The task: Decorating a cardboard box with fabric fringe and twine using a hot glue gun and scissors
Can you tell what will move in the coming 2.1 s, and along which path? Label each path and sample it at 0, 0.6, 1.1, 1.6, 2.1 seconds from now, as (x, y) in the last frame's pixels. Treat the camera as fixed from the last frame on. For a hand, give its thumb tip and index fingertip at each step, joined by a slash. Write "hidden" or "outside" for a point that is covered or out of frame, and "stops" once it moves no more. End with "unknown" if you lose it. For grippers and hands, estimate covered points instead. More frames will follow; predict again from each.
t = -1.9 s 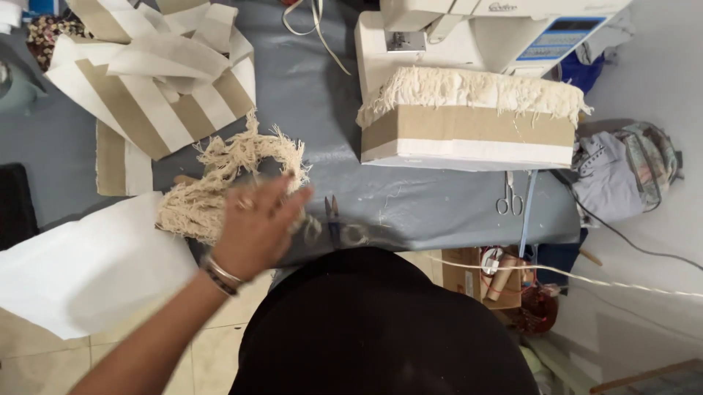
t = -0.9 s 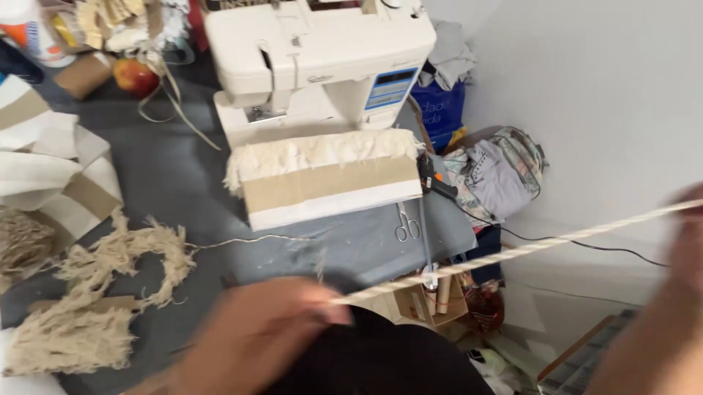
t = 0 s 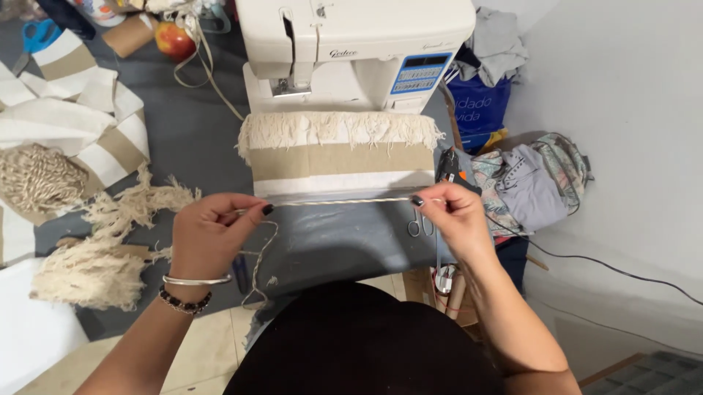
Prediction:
left hand: (262, 207)/(259, 201) (265, 197)/(250, 194) (259, 198)/(247, 205) (258, 194)/(246, 195) (235, 208)/(227, 207)
right hand: (412, 202)/(415, 196) (428, 184)/(437, 179) (430, 185)/(434, 185) (431, 184)/(439, 181) (440, 194)/(443, 194)

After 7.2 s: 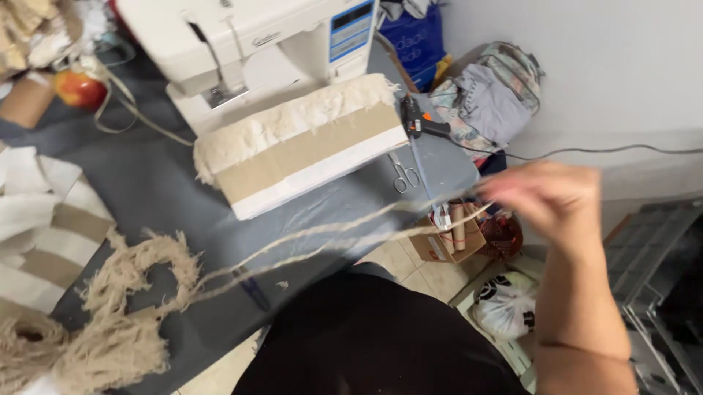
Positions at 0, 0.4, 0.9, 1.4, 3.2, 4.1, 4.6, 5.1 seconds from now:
two-tone twisted twine: (362, 230) (408, 214) (383, 216) (373, 190) hidden (55, 335) stops
ball of tan jute twine: hidden hidden hidden hidden outside (404, 233) (402, 242) (384, 257)
left hand: (114, 302)/(98, 229) (422, 218)/(431, 203) (399, 201)/(399, 199) (390, 185)/(390, 179) (91, 178)/outside (418, 253)/(390, 214) (424, 271)/(381, 221) (384, 278)/(360, 235)
right hand: (492, 194)/(488, 191) (445, 188)/(435, 182) (429, 188)/(425, 177) (419, 169)/(419, 158) outside (450, 235)/(439, 209) (427, 270)/(429, 258) (407, 236)/(399, 229)

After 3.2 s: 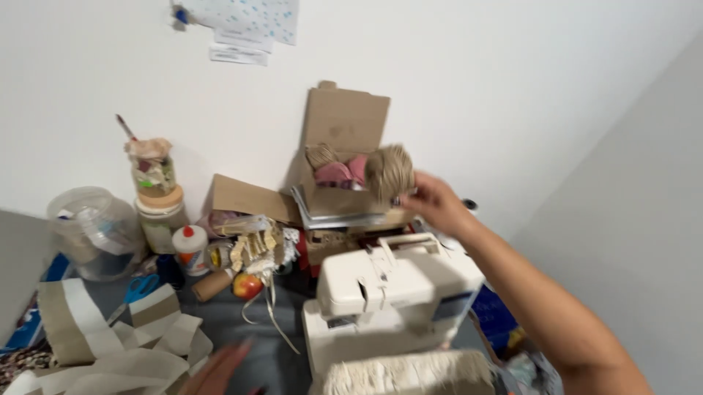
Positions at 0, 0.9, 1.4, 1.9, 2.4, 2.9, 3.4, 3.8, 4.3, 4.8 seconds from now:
ball of tan jute twine: (390, 173) outside outside outside outside outside outside outside outside outside
left hand: (281, 371)/(267, 320) outside outside outside outside outside outside outside outside outside
right hand: (395, 201)/(392, 192) outside outside outside outside outside outside outside outside outside

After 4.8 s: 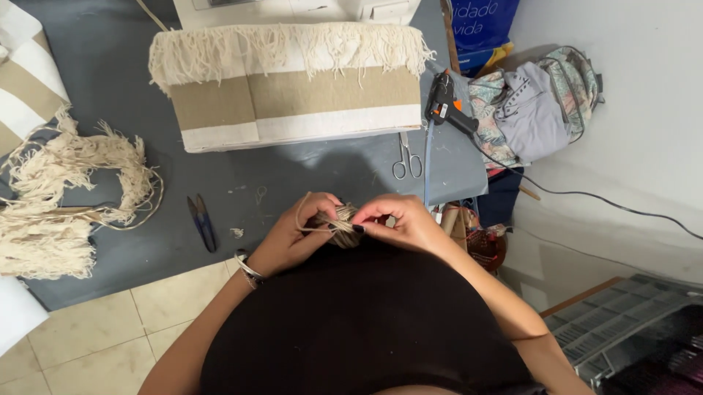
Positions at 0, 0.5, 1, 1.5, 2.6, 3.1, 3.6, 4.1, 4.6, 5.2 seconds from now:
fabric-covered box with fringe: (294, 88) (294, 88) (294, 88) (294, 88) (490, 7) (378, 56) (352, 64) (347, 73) stops
ball of tan jute twine: (342, 225) (341, 225) (309, 219) (147, 232) outside outside outside outside (351, 201) (357, 131)
left hand: (332, 232)/(334, 219) (328, 230)/(327, 221) (301, 230)/(295, 188) (127, 217)/(150, 201) (400, 161)/(407, 71) (381, 138)/outside (323, 157)/(238, 45) (378, 215)/(391, 223) (289, 229)/(284, 188) (270, 148)/(268, 156)
right hand: (357, 227)/(354, 220) (367, 219)/(366, 212) (419, 184)/(407, 176) (404, 210)/(405, 203) (490, 44)/outside (327, 221)/(305, 193) (429, 230)/(407, 242) (598, 240)/(594, 197) (442, 189)/(449, 187) (479, 87)/(478, 83)

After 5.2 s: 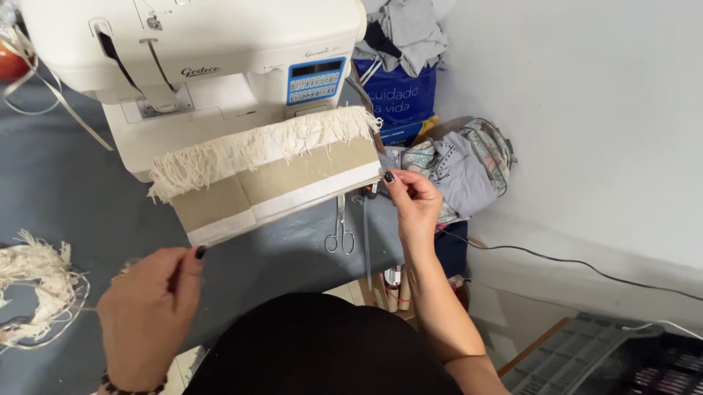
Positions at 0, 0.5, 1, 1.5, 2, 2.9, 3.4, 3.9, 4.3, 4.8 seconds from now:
ball of tan jute twine: (297, 212) (300, 213) (299, 193) (298, 183) (305, 206) (303, 209) (309, 201) (311, 200) (319, 215) hidden
left hand: (194, 254)/(193, 260) (192, 251)/(190, 255) (194, 249)/(192, 257) (192, 250)/(193, 263) (184, 247)/(182, 256) (187, 251)/(188, 258) (193, 250)/(186, 254) (195, 247)/(188, 256) (187, 274)/(187, 271) (183, 278)/(85, 195)
right hand: (389, 177)/(389, 173) (391, 176)/(389, 181) (386, 147)/(385, 148) (366, 129)/(370, 135) (388, 175)/(390, 171) (388, 176)/(389, 181) (392, 171)/(395, 177) (388, 169)/(391, 177) (403, 189)/(405, 192) (388, 210)/(387, 166)

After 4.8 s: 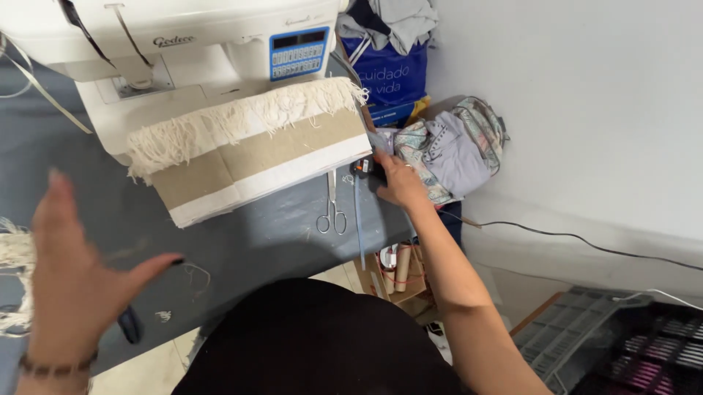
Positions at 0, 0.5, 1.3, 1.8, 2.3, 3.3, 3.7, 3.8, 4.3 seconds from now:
fabric-covered box with fringe: (256, 150) (260, 150) (297, 165) (293, 162) (294, 162) (293, 159) stops
black hot glue gun: (367, 166) (424, 159) (367, 258) (314, 274) (317, 265) (309, 272) (317, 269) (322, 262) (326, 259)
left hand: (170, 262)/(61, 180) (204, 234)/(117, 135) (266, 255)/(184, 179) (257, 252)/(187, 177) stops
right hand: (380, 192)/(377, 147) (435, 192)/(431, 158) (365, 280)/(365, 268) (315, 290)/(320, 268) (315, 281)/(322, 268) (312, 285)/(317, 268) (318, 278)/(324, 267) (323, 275)/(328, 263) (325, 271)/(332, 263)

